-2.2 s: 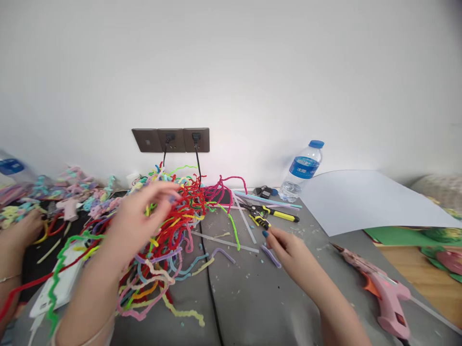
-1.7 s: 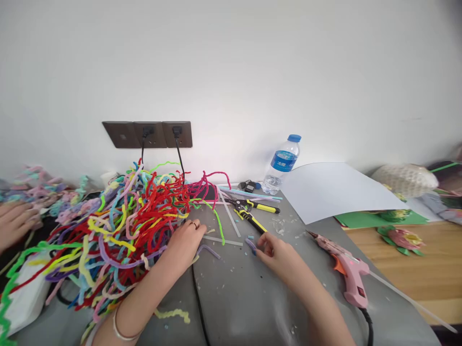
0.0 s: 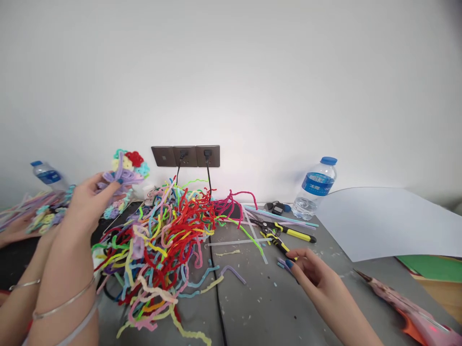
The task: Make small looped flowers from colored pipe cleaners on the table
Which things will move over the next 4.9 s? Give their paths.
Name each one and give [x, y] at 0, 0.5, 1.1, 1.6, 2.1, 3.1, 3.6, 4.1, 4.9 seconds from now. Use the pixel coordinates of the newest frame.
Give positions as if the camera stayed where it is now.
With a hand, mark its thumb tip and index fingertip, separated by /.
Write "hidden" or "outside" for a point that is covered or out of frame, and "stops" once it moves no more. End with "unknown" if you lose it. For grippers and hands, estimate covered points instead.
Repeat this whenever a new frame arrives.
multicolored pipe cleaner flower craft: [128, 170] [273, 305] [265, 264] [259, 269] [268, 267] [262, 294] stops
left hand: [118, 183]/[119, 177] [237, 271]/[273, 284] [264, 264]/[260, 248] [251, 263]/[248, 254] [253, 276]/[251, 255] [246, 300]/[245, 279] [236, 290]/[234, 286] [235, 289]/[224, 297] [203, 262]/[213, 252]
right hand: [284, 261]/[287, 260] [282, 262]/[259, 266] [279, 261]/[270, 251] [281, 268]/[267, 262] [287, 268]/[275, 255] [283, 296]/[282, 282] [294, 281]/[309, 318] [290, 297]/[306, 314] [305, 295]/[308, 324]

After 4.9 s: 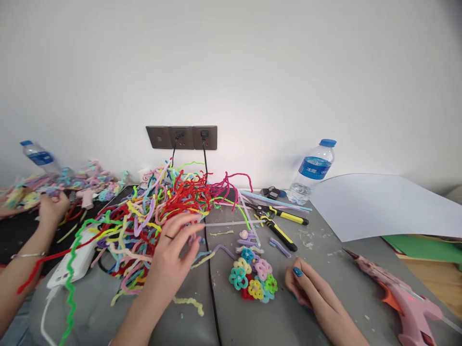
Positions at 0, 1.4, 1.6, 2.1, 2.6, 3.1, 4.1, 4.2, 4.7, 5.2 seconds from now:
tangled pile of colored pipe cleaners: [155, 219] [161, 219] [164, 216] [163, 217] [158, 218] [158, 212] [163, 212] [163, 211] [165, 216] [161, 213]
left hand: [195, 236]/[205, 227] [186, 231]/[201, 223] [189, 234]/[205, 236] [187, 232]/[197, 221] [167, 215]/[172, 204] [159, 202]/[164, 199] [190, 219]/[193, 203] [190, 219]/[193, 204] [188, 227]/[194, 216] [175, 252]/[183, 239]

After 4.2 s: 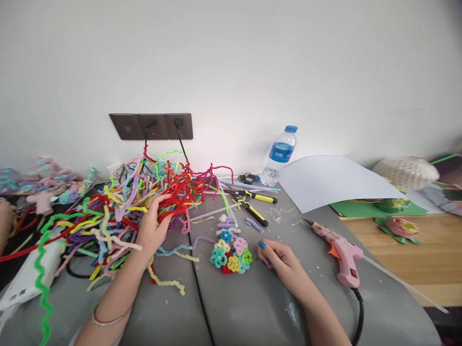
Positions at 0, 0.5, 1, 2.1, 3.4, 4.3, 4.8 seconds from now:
short pale yellow pipe cleaner: [187, 257] [187, 257] [187, 257] [187, 257] [219, 252] [228, 248] [217, 239]
left hand: [169, 211]/[171, 196] [165, 219]/[171, 207] [156, 246]/[164, 232] [160, 249]/[174, 243] [217, 252]/[214, 251] [217, 250]/[221, 254] [201, 239]/[205, 240]
right hand: [260, 241]/[268, 264] [260, 240]/[269, 264] [261, 243]/[269, 265] [259, 244]/[269, 267] [220, 244]/[222, 252] [240, 246]/[235, 249] [333, 249]/[329, 246]

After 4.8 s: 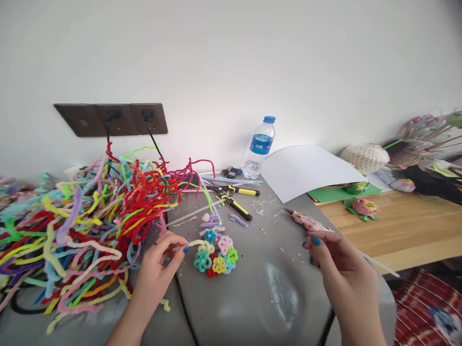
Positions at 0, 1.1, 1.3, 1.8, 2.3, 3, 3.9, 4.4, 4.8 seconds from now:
short pale yellow pipe cleaner: [199, 243] [210, 266] [212, 269] [215, 267] [211, 275] [209, 276] [207, 271] [196, 258] [197, 226]
left hand: [181, 246]/[186, 247] [201, 267]/[204, 269] [200, 269]/[205, 275] [202, 273]/[210, 274] [202, 271]/[202, 276] [203, 278]/[202, 280] [198, 268]/[200, 270] [182, 250]/[186, 255] [188, 222]/[194, 225]
right hand: [312, 239]/[308, 236] [216, 260]/[210, 271] [216, 263]/[212, 271] [215, 259]/[214, 259] [206, 278]/[201, 274] [206, 278]/[205, 273] [206, 270]/[203, 269] [247, 240]/[244, 242] [251, 239]/[247, 241]

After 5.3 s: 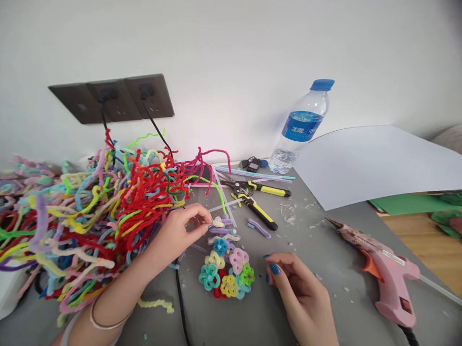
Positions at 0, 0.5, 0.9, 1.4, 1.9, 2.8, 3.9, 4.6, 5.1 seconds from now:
short pale yellow pipe cleaner: [217, 223] [217, 233] [220, 244] [225, 254] [226, 255] [227, 255] [222, 224] [233, 218] [210, 220]
left hand: [206, 223]/[208, 227] [206, 232]/[208, 237] [212, 242]/[207, 246] [211, 249]/[213, 248] [210, 248]/[212, 255] [211, 253]/[211, 262] [202, 222]/[206, 225] [188, 213]/[192, 214] [197, 224]/[199, 226]
right hand: [271, 264]/[264, 264] [257, 247]/[250, 240] [223, 246]/[221, 250] [232, 250]/[237, 246] [241, 254]/[242, 250] [238, 256]/[249, 244] [239, 224]/[237, 225] [244, 225]/[243, 224] [215, 223]/[209, 226]

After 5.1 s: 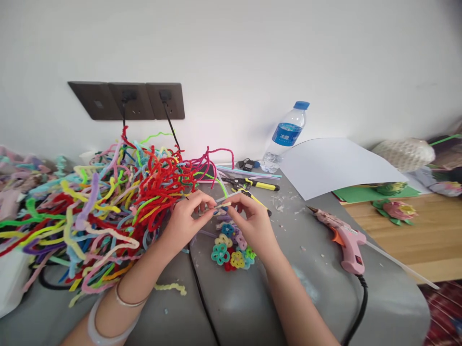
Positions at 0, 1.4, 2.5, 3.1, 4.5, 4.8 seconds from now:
short pale yellow pipe cleaner: [224, 204] [231, 214] stops
left hand: [212, 208]/[214, 210] [216, 215]/[220, 218] [214, 216]/[221, 220] [213, 215]/[220, 217] [212, 220]/[216, 218] [211, 218]/[215, 221]
right hand: [228, 206]/[223, 209] [243, 209]/[241, 213] [242, 208]/[237, 208] stops

